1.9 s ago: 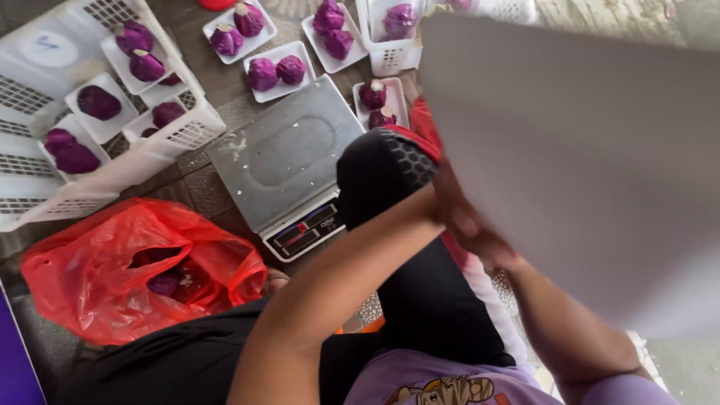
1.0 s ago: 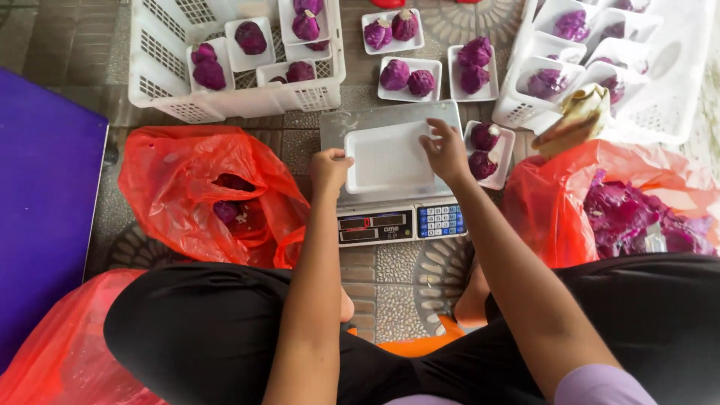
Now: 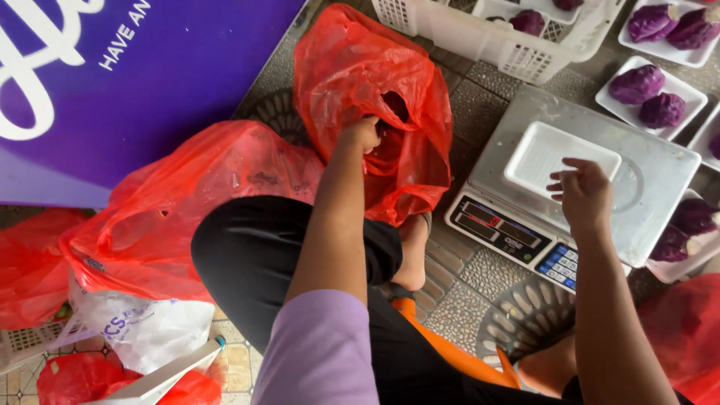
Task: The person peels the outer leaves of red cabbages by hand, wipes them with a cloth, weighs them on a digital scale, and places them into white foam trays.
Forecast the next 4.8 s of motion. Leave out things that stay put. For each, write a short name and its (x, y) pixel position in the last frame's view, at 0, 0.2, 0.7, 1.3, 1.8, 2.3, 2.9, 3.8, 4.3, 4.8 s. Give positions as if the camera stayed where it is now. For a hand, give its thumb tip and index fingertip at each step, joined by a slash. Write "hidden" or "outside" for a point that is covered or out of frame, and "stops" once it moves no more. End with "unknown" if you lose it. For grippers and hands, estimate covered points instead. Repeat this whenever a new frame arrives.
small red cabbage: (368, 124) (368, 124) (401, 131) (459, 144) (648, 220) (616, 244) (679, 252) (631, 233) (656, 269) (634, 245)
yellowish cloth: outside outside outside outside outside outside outside outside outside (670, 274)
left hand: (377, 139)/(381, 117) (366, 65)/(350, 43) (373, 147)/(358, 108) (442, 134)/(457, 135) (625, 256)/(662, 182) (620, 266)/(613, 220) (660, 284)/(688, 225) (633, 264)/(623, 208) (652, 305)/(666, 238) (613, 252)/(627, 226)
right hand: (568, 175)/(562, 162) (567, 177)/(561, 164) (562, 175)/(556, 162) (647, 175)/(641, 175) (697, 264)/(698, 262) (685, 266)/(681, 267) outside outside outside/(698, 265) (670, 249)/(667, 253)

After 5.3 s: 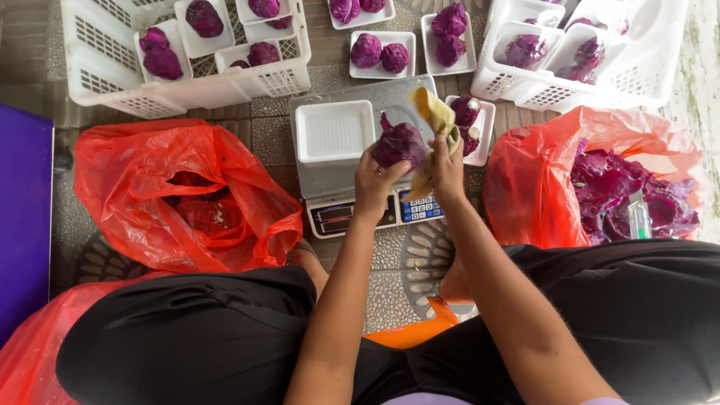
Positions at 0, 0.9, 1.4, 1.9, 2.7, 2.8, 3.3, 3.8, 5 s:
small red cabbage: (399, 147) (430, 157) (484, 181) (501, 153) (497, 151) (496, 152) (488, 147) (483, 157) (477, 168)
purple cabbage leaf: hidden (461, 146) (538, 157) (635, 207) stops
left hand: (414, 166)/(388, 141) (441, 181)/(417, 134) (484, 208)/(489, 159) (474, 147)/(498, 148) (482, 135)/(491, 142) (486, 130)/(488, 145) (503, 139)/(465, 149) (484, 135)/(467, 156) (490, 156)/(461, 160)
right hand: (439, 135)/(448, 126) (474, 138)/(475, 144) (574, 134)/(572, 136) (550, 158)/(550, 158) (520, 149)/(523, 139) (519, 151)/(535, 131) (498, 159)/(508, 154) (530, 153)/(526, 152) (520, 151)/(516, 149)

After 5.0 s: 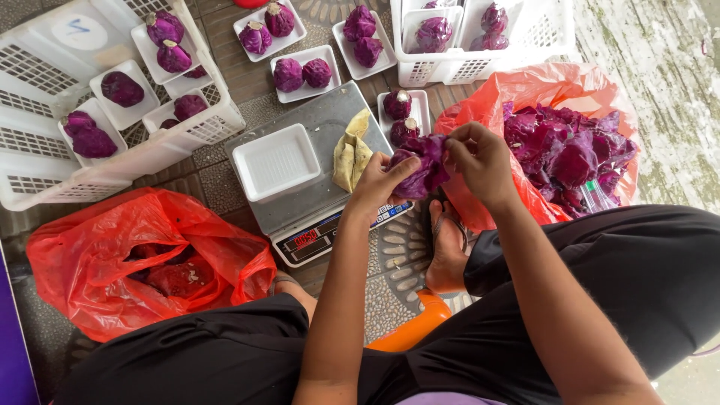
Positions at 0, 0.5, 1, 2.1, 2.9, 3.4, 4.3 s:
small red cabbage: (414, 171) (408, 171) (407, 176) (400, 169) (329, 163) (360, 159) (286, 154)
yellowish cloth: (352, 154) (352, 154) (352, 154) (352, 154) (357, 146) (364, 159) (348, 193)
purple cabbage leaf: (433, 151) (421, 142) (449, 158) (566, 88) hidden hidden hidden
left hand: (418, 159)/(398, 166) (418, 152)/(392, 167) (404, 150)/(403, 169) (374, 158)/(423, 158) (307, 153)/(318, 146) (353, 154)/(344, 134) (314, 152)/(273, 147)
right hand: (449, 144)/(445, 143) (431, 165)/(442, 154) (414, 169)/(425, 133) (575, 84)/(577, 89) (366, 167)/(376, 157) (387, 119)/(382, 113) (353, 139)/(358, 155)

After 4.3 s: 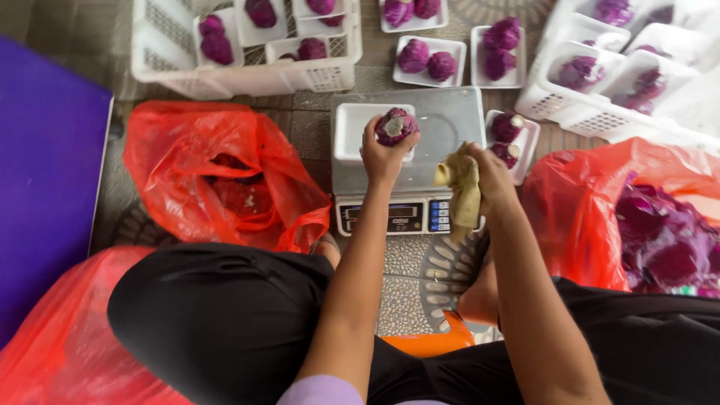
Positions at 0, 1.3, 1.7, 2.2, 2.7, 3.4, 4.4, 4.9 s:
small red cabbage: (395, 127) (370, 128) stops
dark red cabbage: hidden hidden hidden hidden (261, 181) (418, 159) (625, 97) outside
yellowish cloth: (461, 186) (424, 285) (433, 291) (430, 292) (392, 227) (437, 147) (431, 153) (431, 153)
left hand: (419, 136)/(381, 116) (240, 192)/(245, 199) (253, 196)/(248, 178) (255, 167)/(241, 156) (259, 183)/(253, 186) (421, 174)/(411, 141) (588, 107)/(629, 86) outside
right hand: (464, 139)/(460, 156) (409, 283)/(402, 274) (416, 289)/(408, 276) (414, 285)/(406, 277) (395, 210)/(380, 200) (449, 141)/(442, 131) outside (641, 276)/(678, 265)

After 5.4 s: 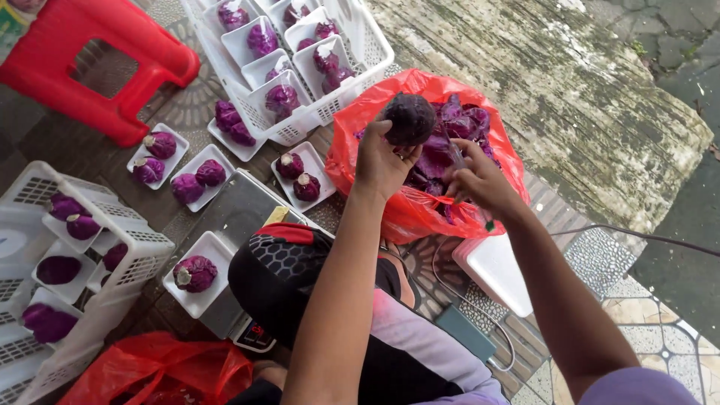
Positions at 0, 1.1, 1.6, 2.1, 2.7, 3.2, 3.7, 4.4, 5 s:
dark red cabbage: (407, 119) (401, 129) (397, 147) (394, 151) (394, 154) (398, 159) (397, 165) (388, 142) (389, 145)
knife with clear green handle: (470, 186) (444, 214) (454, 197) (444, 206) (436, 208) (460, 187) (460, 196) (476, 212) (421, 189)
left hand: (390, 119)/(391, 110) (392, 117)/(388, 132) (397, 131)/(390, 140) (380, 133)/(384, 151) (392, 130)/(386, 141) (386, 138)/(398, 156) (410, 162)/(387, 149) (363, 121)/(388, 136) (363, 123)/(375, 139)
right hand: (458, 173)/(451, 142) (444, 152)/(436, 123) (460, 155)/(449, 126) (436, 159)/(433, 132) (429, 167)/(418, 137) (455, 143)/(444, 125) (445, 147)/(441, 166) (444, 150)/(451, 141) (413, 175)/(409, 136)

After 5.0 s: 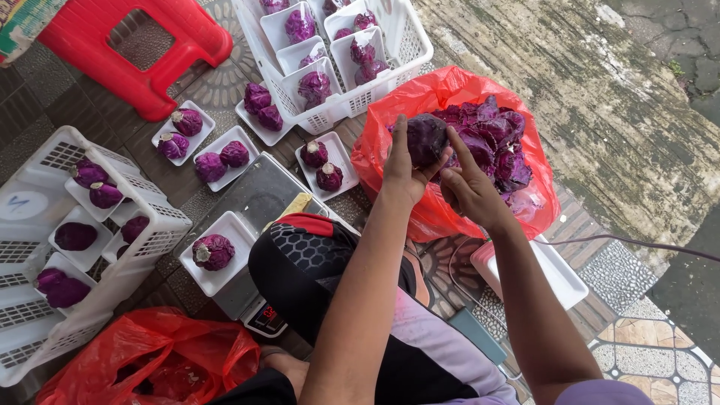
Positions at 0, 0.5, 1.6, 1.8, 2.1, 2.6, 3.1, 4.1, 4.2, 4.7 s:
dark red cabbage: (425, 139) (426, 142) (422, 144) (423, 145) (422, 147) (423, 148) (429, 152) (439, 160) (443, 161) (433, 158)
knife with clear green handle: (454, 186) (449, 175) (445, 172) (448, 177) (448, 178) (447, 178) (464, 189) (488, 193) (490, 192) (475, 193)
left hand: (403, 114)/(410, 132) (410, 117)/(406, 141) (409, 117)/(398, 151) (410, 117)/(400, 150) (411, 118)/(399, 150) (412, 119)/(400, 152) (419, 120)/(402, 154) (440, 138)/(428, 141) (444, 141)/(435, 141) (438, 127)/(420, 135)
right hand: (448, 171)/(448, 131) (448, 169)/(439, 136) (449, 171)/(436, 146) (454, 171)/(438, 147) (453, 170)/(438, 145) (454, 171)/(437, 147) (463, 161)/(450, 135) (485, 139)/(477, 116) (483, 137)/(476, 117) (465, 161)/(457, 127)

